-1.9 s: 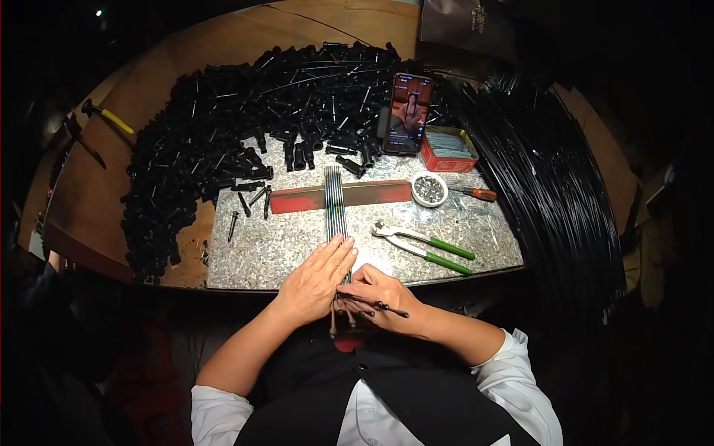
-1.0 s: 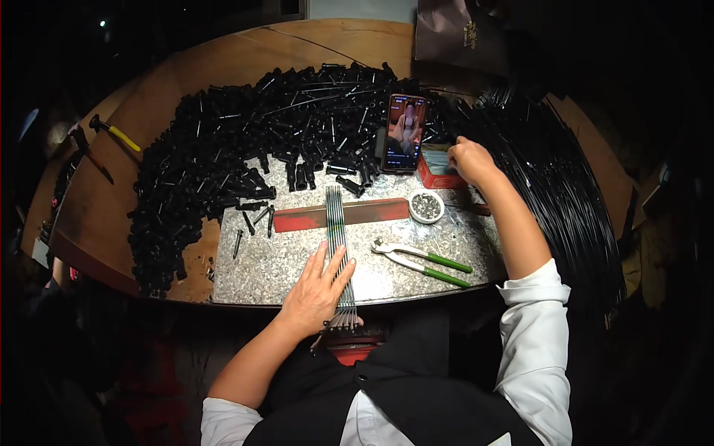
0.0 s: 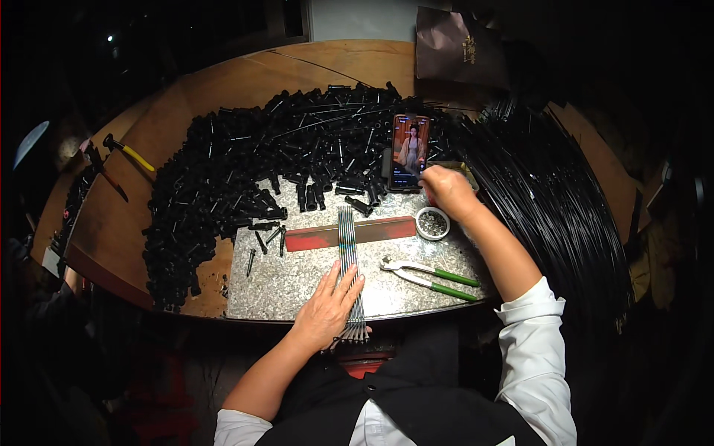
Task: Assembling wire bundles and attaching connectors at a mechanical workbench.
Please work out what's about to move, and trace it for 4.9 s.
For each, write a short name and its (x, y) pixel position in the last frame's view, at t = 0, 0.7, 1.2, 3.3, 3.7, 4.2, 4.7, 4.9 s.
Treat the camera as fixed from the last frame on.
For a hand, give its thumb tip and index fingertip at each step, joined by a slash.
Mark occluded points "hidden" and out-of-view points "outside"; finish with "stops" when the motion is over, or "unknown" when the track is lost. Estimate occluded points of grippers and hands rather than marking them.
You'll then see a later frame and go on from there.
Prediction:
short thin silver wire: (415, 173) (361, 213) (364, 210) hidden (364, 211) stops
right hand: (424, 183)/(427, 180) (383, 214)/(370, 208) (382, 210)/(379, 203) unknown

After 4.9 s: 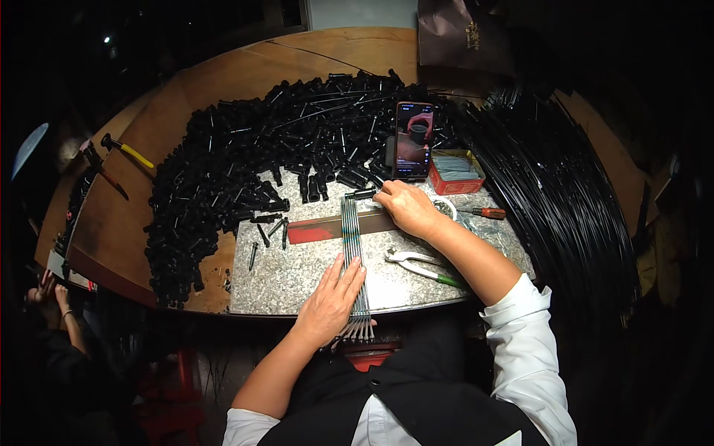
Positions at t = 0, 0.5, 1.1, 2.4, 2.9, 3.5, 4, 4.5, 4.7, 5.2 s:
short thin silver wire: (367, 201) (365, 199) (364, 200) (377, 181) hidden hidden hidden hidden hidden hidden
left hand: (354, 299)/(362, 268) (366, 313)/(359, 269) (348, 298)/(362, 268) (349, 301)/(365, 270) stops
right hand: (388, 204)/(380, 199) (386, 201)/(379, 196) (381, 201)/(377, 199) (388, 187)/(389, 179) (462, 174)/(459, 167) (465, 166)/(463, 167) (465, 171)/(465, 170) (467, 163)/(464, 161) (463, 163)/(463, 158) (392, 196)/(383, 189)

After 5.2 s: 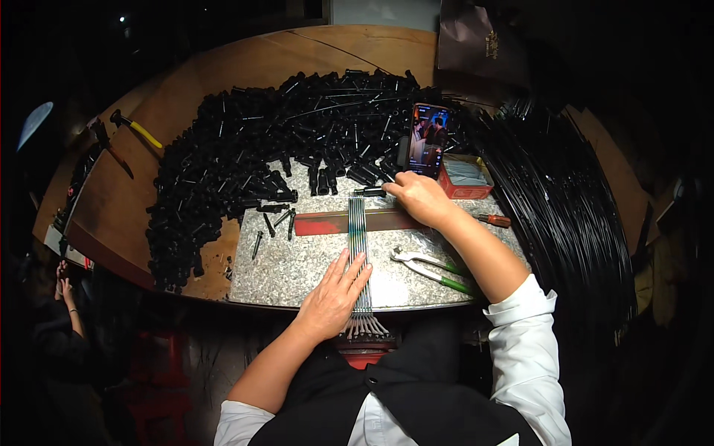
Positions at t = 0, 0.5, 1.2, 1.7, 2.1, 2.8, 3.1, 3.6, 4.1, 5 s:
right hand: (400, 195)/(391, 188) (391, 200)/(380, 192) stops

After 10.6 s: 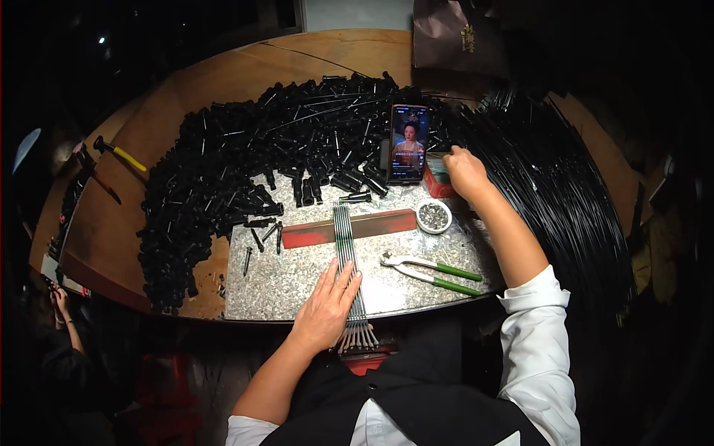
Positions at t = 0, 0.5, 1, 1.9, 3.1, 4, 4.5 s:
bundle of black metal ribs: (347, 269) (348, 269) (348, 268) (348, 289) stops
short thin silver wire: hidden hidden hidden (390, 296) (383, 308) stops
left hand: (347, 305)/(358, 274) (344, 306)/(359, 274) (372, 329)/(358, 277) (372, 320)/(374, 302) (367, 321)/(371, 309) (374, 326)/(379, 314) (371, 326)/(379, 315)
right hand: (452, 168)/(449, 166) (453, 169)/(454, 171) (456, 171)/(456, 170) (418, 296)/(401, 288) (414, 312)/(394, 302) (420, 316)/(399, 305) (420, 312)/(399, 303)

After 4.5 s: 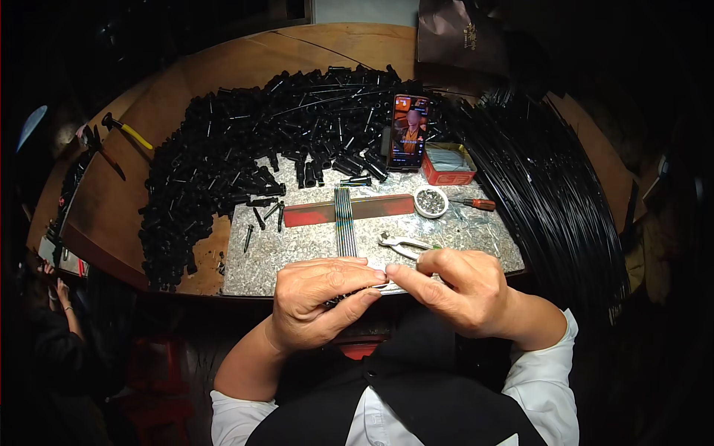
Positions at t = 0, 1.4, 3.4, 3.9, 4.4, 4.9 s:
bundle of black metal ribs: (346, 256) (344, 257) (353, 233) (329, 256) (381, 252) (386, 261)
left hand: (370, 291)/(378, 279) (385, 319)/(382, 282) (384, 290)/(393, 262) (291, 229)/(299, 229) (321, 277)/(352, 269) (383, 336)/(392, 324)

